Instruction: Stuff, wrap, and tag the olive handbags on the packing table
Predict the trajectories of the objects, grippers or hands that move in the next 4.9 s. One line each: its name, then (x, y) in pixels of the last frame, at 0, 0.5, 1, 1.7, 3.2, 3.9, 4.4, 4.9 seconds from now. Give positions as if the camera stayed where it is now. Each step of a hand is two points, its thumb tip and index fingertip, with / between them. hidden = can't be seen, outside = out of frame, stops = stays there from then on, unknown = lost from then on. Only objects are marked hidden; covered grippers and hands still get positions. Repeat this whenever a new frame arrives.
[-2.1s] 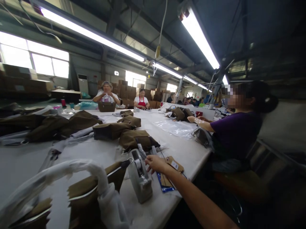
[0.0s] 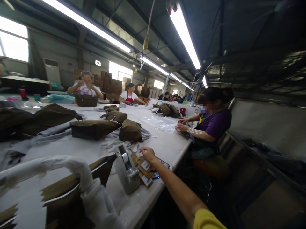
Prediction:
thin tag string: (141, 150) (141, 152) outside outside outside hidden hidden hidden
right hand: (138, 150)/(140, 151) (143, 152)/(139, 155) outside outside outside outside outside unknown

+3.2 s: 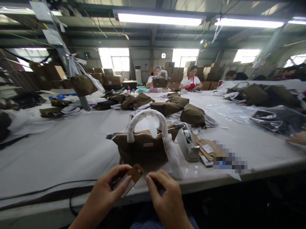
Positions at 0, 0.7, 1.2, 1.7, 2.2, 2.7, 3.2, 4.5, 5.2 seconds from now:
brown cardboard hang tag: (131, 179) (132, 187) (134, 191) (142, 207) (138, 189) (135, 171) (140, 175) (136, 172) (143, 158)
thin tag string: (146, 176) (146, 178) (147, 180) (136, 182) (147, 168) (141, 175) (142, 173) (138, 153) (131, 134)
left hand: (133, 177)/(132, 171) (131, 183)/(133, 182) (132, 183)/(135, 186) (144, 210)/(146, 217) (136, 184)/(139, 186) (131, 176)/(136, 169) (132, 183)/(140, 175) (127, 144)/(131, 142) (128, 134)/(134, 136)
right hand: (149, 178)/(146, 182) (150, 174)/(146, 182) (152, 172)/(149, 182) (143, 184)/(138, 179) (154, 167)/(152, 170) (139, 173)/(140, 181) (142, 172)/(144, 164) (141, 154)/(144, 155) (132, 136)/(130, 133)

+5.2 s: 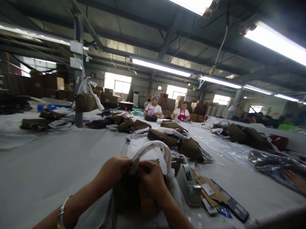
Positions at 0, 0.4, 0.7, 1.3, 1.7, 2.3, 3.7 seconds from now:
brown cardboard hang tag: (147, 200) (143, 189) (137, 182) (138, 189) (142, 190) stops
thin tag string: (135, 165) (136, 167) (139, 171) (142, 177) stops
left hand: (133, 165)/(138, 167) (126, 160)/(127, 162) (127, 162)/(128, 164) (139, 179)/(139, 174) (138, 181)/(141, 176) stops
right hand: (136, 168)/(134, 164) (145, 172)/(145, 171) (153, 179)/(151, 174) (144, 179)/(143, 177) (144, 182)/(141, 181) (145, 180)/(143, 179) (142, 182)/(141, 182)

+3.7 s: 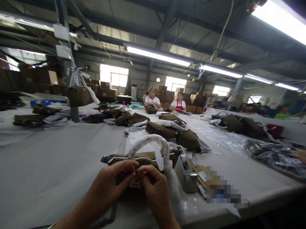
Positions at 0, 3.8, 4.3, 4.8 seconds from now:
right hand: (138, 174)/(137, 174) (161, 197)/(157, 201) unknown

